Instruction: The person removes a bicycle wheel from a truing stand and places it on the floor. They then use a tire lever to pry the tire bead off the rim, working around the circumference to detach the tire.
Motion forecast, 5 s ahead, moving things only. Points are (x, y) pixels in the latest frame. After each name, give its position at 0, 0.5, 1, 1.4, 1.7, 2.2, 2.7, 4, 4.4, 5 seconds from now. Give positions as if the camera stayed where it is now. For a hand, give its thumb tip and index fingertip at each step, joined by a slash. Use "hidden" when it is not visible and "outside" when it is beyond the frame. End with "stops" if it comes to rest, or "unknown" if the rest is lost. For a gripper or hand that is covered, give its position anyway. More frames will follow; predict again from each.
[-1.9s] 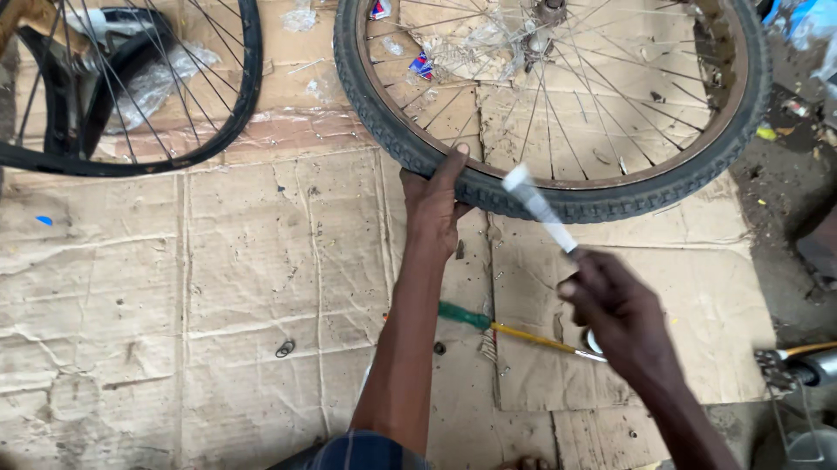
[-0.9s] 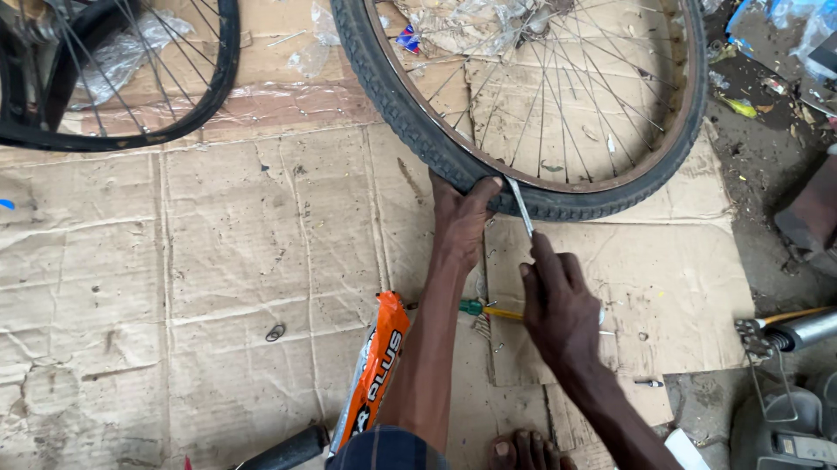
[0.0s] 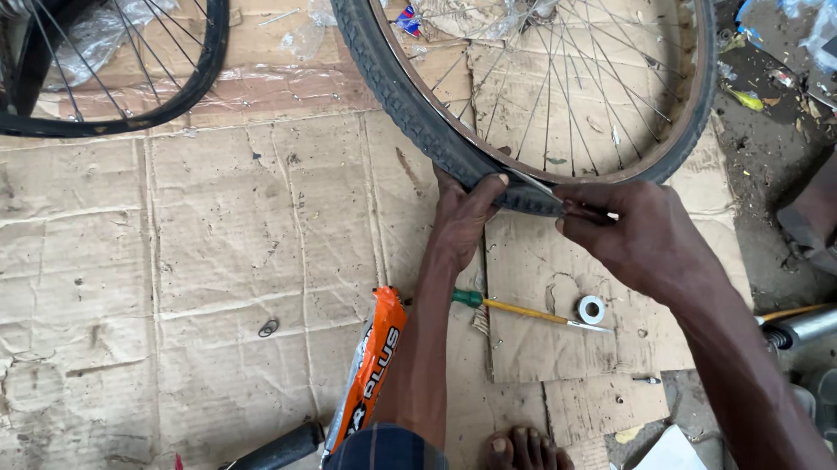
bicycle wheel with rusty rim and knobby tire: (530, 55) (524, 52) (527, 68) (526, 67) (525, 80) (530, 71) (532, 55) (537, 43) (553, 48) (582, 13)
brown-handled screwdriver: (562, 200) (530, 198) (532, 198) (520, 202) (531, 198) (555, 191) (555, 178) (503, 85) (501, 57) (494, 37)
screwdriver with green handle and yellow shaft: (526, 312) (526, 312) (526, 312) (526, 312) (526, 312) (526, 312) (526, 312) (526, 312) (526, 312) (572, 257)
left hand: (502, 181)/(452, 146) (498, 183)/(453, 146) (496, 185)/(448, 151) (494, 185)/(447, 152) (495, 186)/(449, 150) (499, 190)/(457, 160) (502, 191)/(476, 159) (485, 116)/(424, 124) (477, 106)/(413, 118) (460, 93)/(440, 97)
right hand: (564, 229)/(561, 197) (534, 236)/(533, 200) (545, 233)/(543, 210) (534, 249)/(530, 212) (546, 234)/(539, 204) (560, 215)/(554, 190) (572, 183)/(555, 172) outside/(549, 10) (588, 10)/(586, 32) (578, 285)/(585, 267)

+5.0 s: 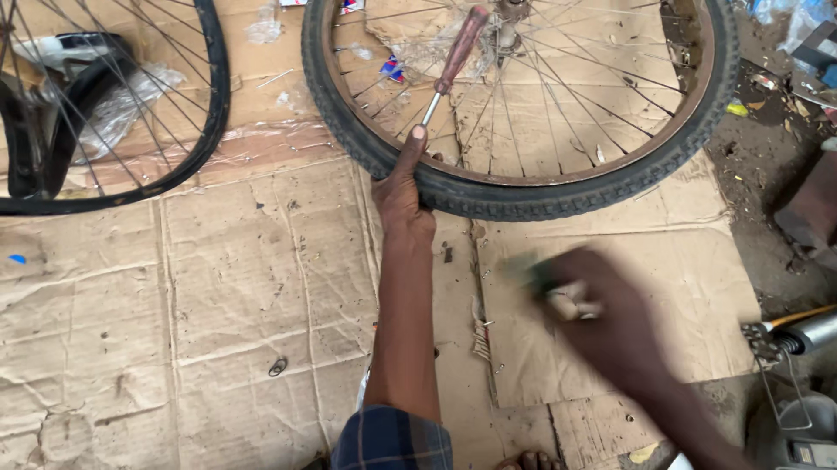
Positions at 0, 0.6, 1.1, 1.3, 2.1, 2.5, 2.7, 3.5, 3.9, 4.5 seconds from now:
bicycle wheel with rusty rim and knobby tire: (519, 55) (520, 74) (509, 76) (504, 77) (501, 60) (487, 66) (482, 79) (482, 83) (485, 79) (490, 87)
brown-handled screwdriver: (445, 82) (444, 86) (438, 82) (438, 88) (448, 98) (464, 105) (469, 109) (463, 110) stops
screwdriver with green handle and yellow shaft: (543, 277) (609, 275) (556, 286) (567, 281) (554, 277) (545, 288) (572, 284) (609, 236) (619, 223) (618, 230)
left hand: (418, 134)/(405, 138) (419, 135)/(403, 140) (417, 132)/(416, 142) (417, 133)/(412, 140) (424, 145)/(397, 143) (437, 146)/(403, 149) (442, 149)/(402, 149) (441, 147)/(403, 153) (442, 148)/(403, 153) (440, 155)/(399, 156)
right hand: (542, 304)/(547, 286) (637, 323)/(643, 298) (566, 327)/(573, 297) (576, 316)/(578, 285) (559, 315)/(560, 284) (544, 320)/(551, 293) (571, 304)/(579, 288) (621, 242)/(626, 249) (634, 224)/(634, 231) (631, 234)/(634, 242)

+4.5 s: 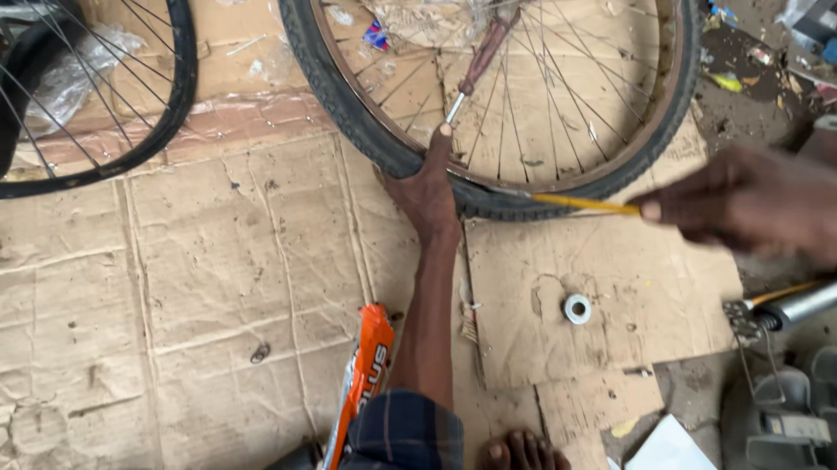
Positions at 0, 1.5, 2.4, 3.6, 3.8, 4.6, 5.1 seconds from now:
bicycle wheel with rusty rim and knobby tire: (497, 55) (501, 24) (495, 73) (491, 30) (499, 32) (491, 40) (499, 32)
brown-handled screwdriver: (467, 85) (458, 59) (450, 69) (435, 75) (435, 69) (417, 43) (424, 22)
screwdriver with green handle and yellow shaft: (617, 208) (547, 259) (544, 261) (581, 86) (586, 123) (569, 127) (557, 262)
left hand: (442, 132)/(393, 131) (427, 92)/(392, 94) (425, 104)/(400, 108) (419, 109)/(391, 106) (415, 104)/(395, 112) (390, 76)/(367, 81) (393, 47)/(372, 51)
right hand: (642, 219)/(642, 225) (557, 304)/(557, 268) (556, 318)/(554, 271) (608, 71)/(600, 70) (618, 113)/(608, 109) (606, 122)/(593, 117) (571, 316)/(576, 269)

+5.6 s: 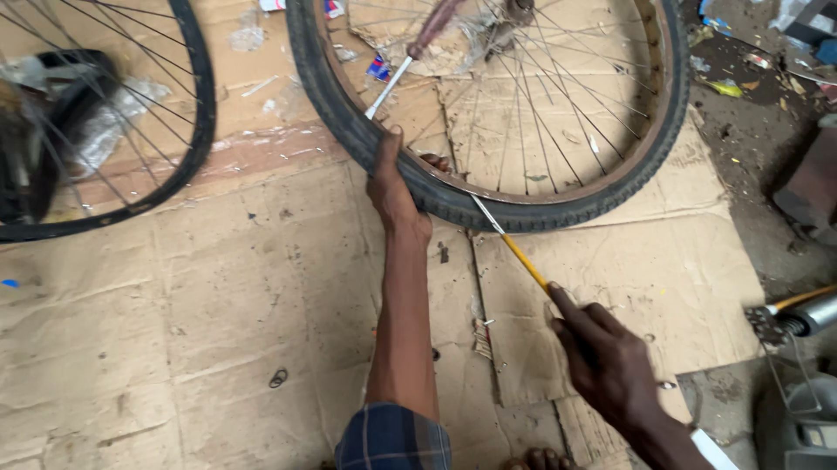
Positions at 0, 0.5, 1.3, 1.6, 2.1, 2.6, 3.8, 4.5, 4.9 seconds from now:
bicycle wheel with rusty rim and knobby tire: (494, 60) (491, 55) (495, 49) (496, 45) (483, 51) (488, 45) (501, 30) (507, 28) (511, 29)
brown-handled screwdriver: (415, 51) (415, 54) (421, 62) (424, 54) (422, 66) (427, 67) (422, 61) (397, 43) (399, 55)
screwdriver with green handle and yellow shaft: (539, 278) (529, 278) (534, 267) (522, 273) (556, 240) (588, 181) (585, 218) (562, 264) (543, 275)
left hand: (394, 124)/(404, 136) (401, 135)/(414, 150) (403, 142)/(416, 151) (402, 134)/(419, 150) (406, 141)/(422, 152) (409, 137)/(429, 151) (403, 119)/(412, 132) (392, 128)/(414, 138) (401, 138)/(413, 137)
right hand: (556, 325)/(553, 283) (551, 330)/(549, 287) (551, 320)/(549, 279) (535, 330)/(536, 290) (578, 278)/(565, 248) (623, 185)/(611, 182) (616, 230)/(606, 227) (584, 318)/(581, 280) (555, 323)/(558, 286)

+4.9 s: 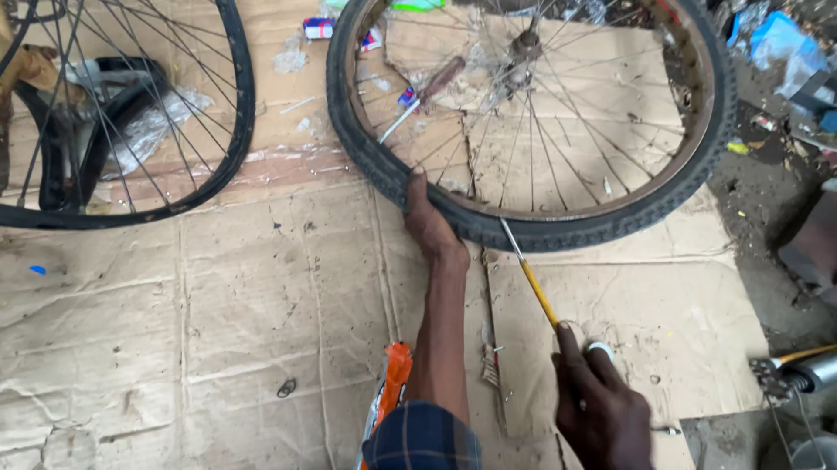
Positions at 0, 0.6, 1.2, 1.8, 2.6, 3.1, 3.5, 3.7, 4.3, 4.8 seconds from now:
bicycle wheel with rusty rim and knobby tire: (526, 84) (513, 88) (501, 89) (513, 89) (500, 94) (504, 100) (508, 129) (510, 134) (512, 120) (511, 116)
brown-handled screwdriver: (422, 98) (442, 89) (434, 98) (446, 96) (435, 102) stops
screwdriver with green handle and yellow shaft: (548, 309) (549, 305) (578, 279) (603, 277) (569, 275) (622, 173) (599, 216) (601, 231) (597, 213) (587, 286)
left hand: (418, 172)/(429, 171) (432, 174)/(443, 180) (433, 173)/(447, 182) (439, 171)/(449, 178) (435, 173)/(449, 186) (438, 169)/(448, 181) (434, 170)/(440, 181) (435, 167)/(442, 179) (430, 164)/(441, 177) (428, 169)/(436, 178)
right hand: (558, 357)/(563, 321) (559, 358)/(563, 325) (606, 319)/(604, 296) (647, 313)/(634, 292) (595, 315)/(587, 292) (649, 153)/(649, 158) (624, 205)/(620, 206) (629, 231)/(622, 232) (627, 213)/(622, 201) (611, 325)/(601, 299)

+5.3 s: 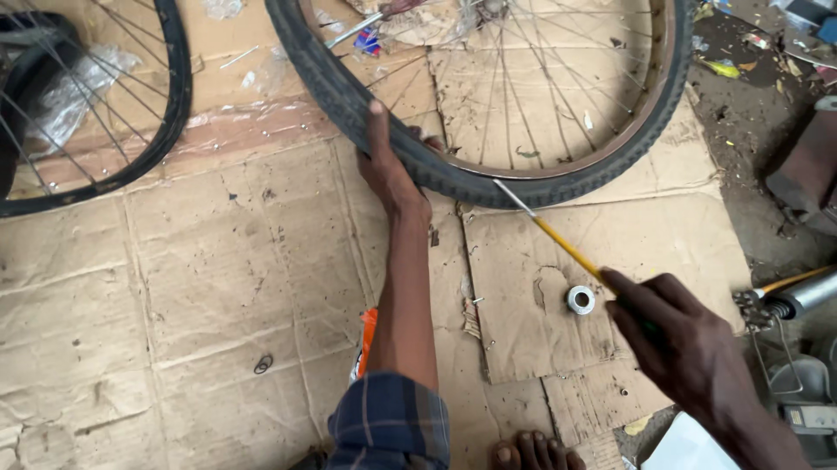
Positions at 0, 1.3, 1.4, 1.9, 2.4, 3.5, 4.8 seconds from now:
bicycle wheel with rusty rim and knobby tire: (481, 50) (482, 42) (482, 39) (479, 40) (477, 53) (486, 19) (480, 1)
brown-handled screwdriver: (383, 12) (379, 20) (378, 15) (377, 0) hidden outside outside
screwdriver with green handle and yellow shaft: (583, 261) (599, 157) (602, 116) (600, 224) (562, 260) (540, 255) (576, 256)
left hand: (384, 108)/(394, 115) (402, 121)/(415, 133) (402, 121)/(412, 133) (383, 94)/(398, 114) (384, 121)/(399, 136) (391, 119)/(398, 134) (387, 112)/(390, 132)
right hand: (604, 311)/(606, 274) (635, 151)/(635, 151) (630, 99)/(628, 99) (644, 229)/(624, 235) (587, 313)/(583, 276) (563, 310)/(560, 274) (634, 225)/(621, 218)

